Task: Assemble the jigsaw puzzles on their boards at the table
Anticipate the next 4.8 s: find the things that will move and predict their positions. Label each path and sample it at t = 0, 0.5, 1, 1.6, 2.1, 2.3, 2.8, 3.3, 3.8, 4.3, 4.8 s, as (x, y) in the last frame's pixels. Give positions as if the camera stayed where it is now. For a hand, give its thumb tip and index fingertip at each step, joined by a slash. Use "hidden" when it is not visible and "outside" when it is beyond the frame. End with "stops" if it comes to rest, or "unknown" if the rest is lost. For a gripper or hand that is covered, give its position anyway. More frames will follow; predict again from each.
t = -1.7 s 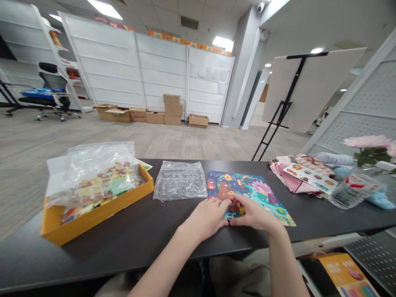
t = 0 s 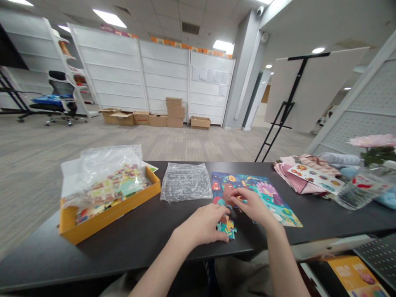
teal and red puzzle piece: (218, 200) (218, 200) (223, 199) (224, 199) (223, 199) (222, 200) (228, 206) (227, 224) (223, 227) hidden hidden
brown bear body puzzle piece: hidden (232, 200) (233, 199) (233, 199) (232, 200) (232, 200) (237, 198) (232, 198) (228, 219) (225, 223) (225, 223)
left hand: (229, 242)/(230, 215) (220, 205)/(219, 199) (216, 201)/(220, 195) (217, 202)/(221, 197) (218, 201)/(222, 197) (218, 202)/(223, 194) (224, 205)/(223, 197) (223, 222)/(222, 219) (213, 210)/(216, 212) (219, 207)/(218, 206) (216, 203)/(215, 201)
right hand: (232, 198)/(230, 199) (230, 209)/(228, 202) (229, 207)/(228, 198) (231, 207)/(227, 197) (231, 208)/(223, 195) (230, 208)/(224, 195) (231, 201)/(227, 197) (234, 195)/(234, 198) (229, 227)/(228, 221) (228, 201)/(223, 197) (237, 202)/(233, 202)

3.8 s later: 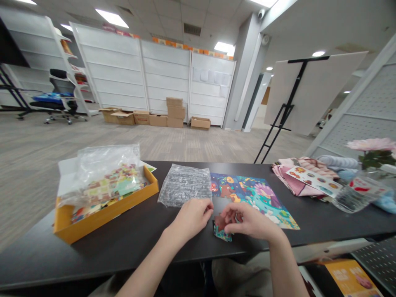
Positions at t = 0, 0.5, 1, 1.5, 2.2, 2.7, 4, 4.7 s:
blue puzzle piece with red lantern: (215, 187) (215, 187) (215, 187) (219, 193) (221, 192) (220, 192) (224, 222) (223, 220)
bear head puzzle piece with orange back: (226, 191) (226, 191) (226, 191) (232, 194) (233, 197) (232, 196) (232, 196) (232, 191)
left hand: (210, 211)/(213, 213) (217, 208)/(216, 207) (213, 204)/(213, 201) (219, 204)/(217, 196) (219, 192)/(219, 191) (217, 193)/(220, 190) (221, 231)/(224, 226) (226, 246)/(230, 213)
right hand: (226, 228)/(225, 222) (226, 202)/(221, 198) (235, 203)/(231, 203) (240, 206)/(237, 208) (228, 202)/(228, 195) (227, 199)/(229, 197) (230, 196)/(229, 198) (239, 191)/(238, 192)

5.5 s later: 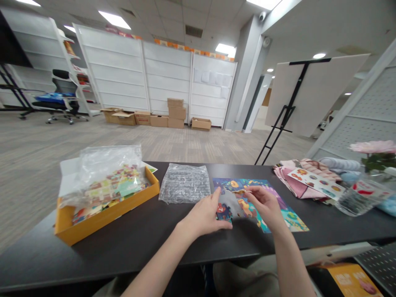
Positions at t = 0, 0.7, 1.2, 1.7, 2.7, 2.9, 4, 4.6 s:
bear head puzzle piece with orange back: (240, 192) (231, 197) (237, 191) (225, 207) (224, 218) (226, 220) hidden hidden
purple puzzle piece with orange pattern: hidden hidden hidden hidden (223, 194) (224, 194) (216, 211) (213, 217)
left hand: (229, 225)/(222, 188) (225, 203)/(226, 203) (217, 208)/(226, 210) (214, 208)/(223, 192) (222, 228)/(222, 219) (227, 231)/(227, 219) (217, 227)/(214, 193) (214, 226)/(217, 212)
right hand: (245, 193)/(245, 193) (239, 191)/(239, 194) (243, 192)/(242, 192) (227, 208)/(226, 209) (222, 192)/(222, 190) (220, 193)/(223, 194) (219, 205)/(223, 204) (218, 190)/(218, 184)

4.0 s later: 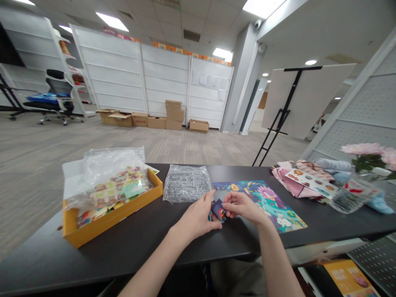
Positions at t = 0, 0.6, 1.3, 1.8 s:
left hand: (220, 227)/(217, 193) (218, 225)/(221, 212) (216, 225)/(221, 211) (218, 226)/(217, 195)
right hand: (222, 205)/(225, 204) (220, 191)/(219, 185) (218, 189)/(218, 183) (219, 179)/(223, 177)

